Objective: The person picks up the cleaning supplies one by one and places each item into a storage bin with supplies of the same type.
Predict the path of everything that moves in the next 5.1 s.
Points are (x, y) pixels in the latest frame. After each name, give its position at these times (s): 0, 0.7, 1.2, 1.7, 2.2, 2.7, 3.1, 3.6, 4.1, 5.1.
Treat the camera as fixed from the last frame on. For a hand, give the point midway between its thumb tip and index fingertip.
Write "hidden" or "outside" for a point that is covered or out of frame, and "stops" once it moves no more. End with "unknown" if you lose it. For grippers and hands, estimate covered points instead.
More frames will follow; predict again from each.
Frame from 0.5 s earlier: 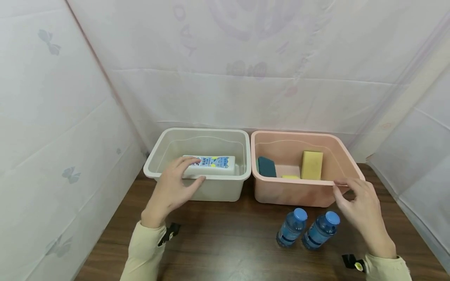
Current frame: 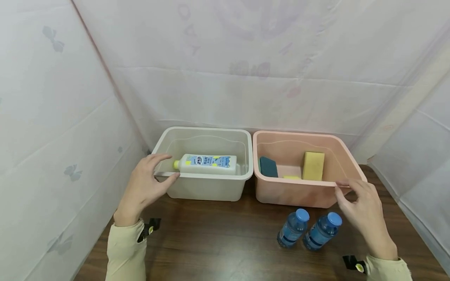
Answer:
left hand: (169, 167) (168, 168) (168, 168) (169, 168) (172, 168) (172, 172) (174, 177) stops
right hand: (333, 187) (337, 184) (334, 196) (327, 206) (324, 215) (325, 218) (324, 219) (324, 220) (324, 220) (328, 214)

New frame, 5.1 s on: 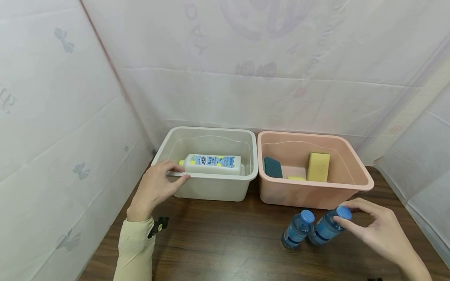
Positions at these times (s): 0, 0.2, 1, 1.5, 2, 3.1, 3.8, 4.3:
small blue bottle with blue cap: (329, 226) (333, 224) (345, 224) (348, 218) (354, 216) (346, 204) (331, 192) (324, 185)
right hand: (333, 216) (340, 212) (354, 210) (357, 203) (362, 201) (356, 183) (334, 173) (326, 165)

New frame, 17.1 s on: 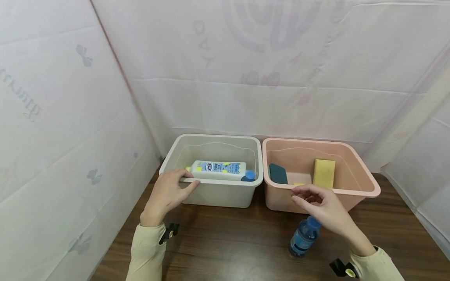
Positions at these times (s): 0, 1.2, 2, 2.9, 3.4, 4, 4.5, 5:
small blue bottle with blue cap: (304, 237) (304, 237) (303, 237) (303, 236) (307, 232) (312, 223) (307, 224) (306, 221)
right hand: (288, 196) (302, 217) (303, 225) (302, 224) (307, 220) (312, 208) (307, 208) (307, 203)

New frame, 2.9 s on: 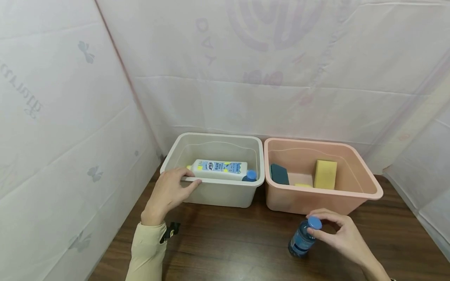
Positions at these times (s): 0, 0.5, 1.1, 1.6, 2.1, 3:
small blue bottle with blue cap: (304, 237) (309, 234) (313, 224) (309, 226) (308, 222) (302, 208)
right hand: (303, 226) (309, 221) (313, 209) (308, 209) (308, 205) (303, 190)

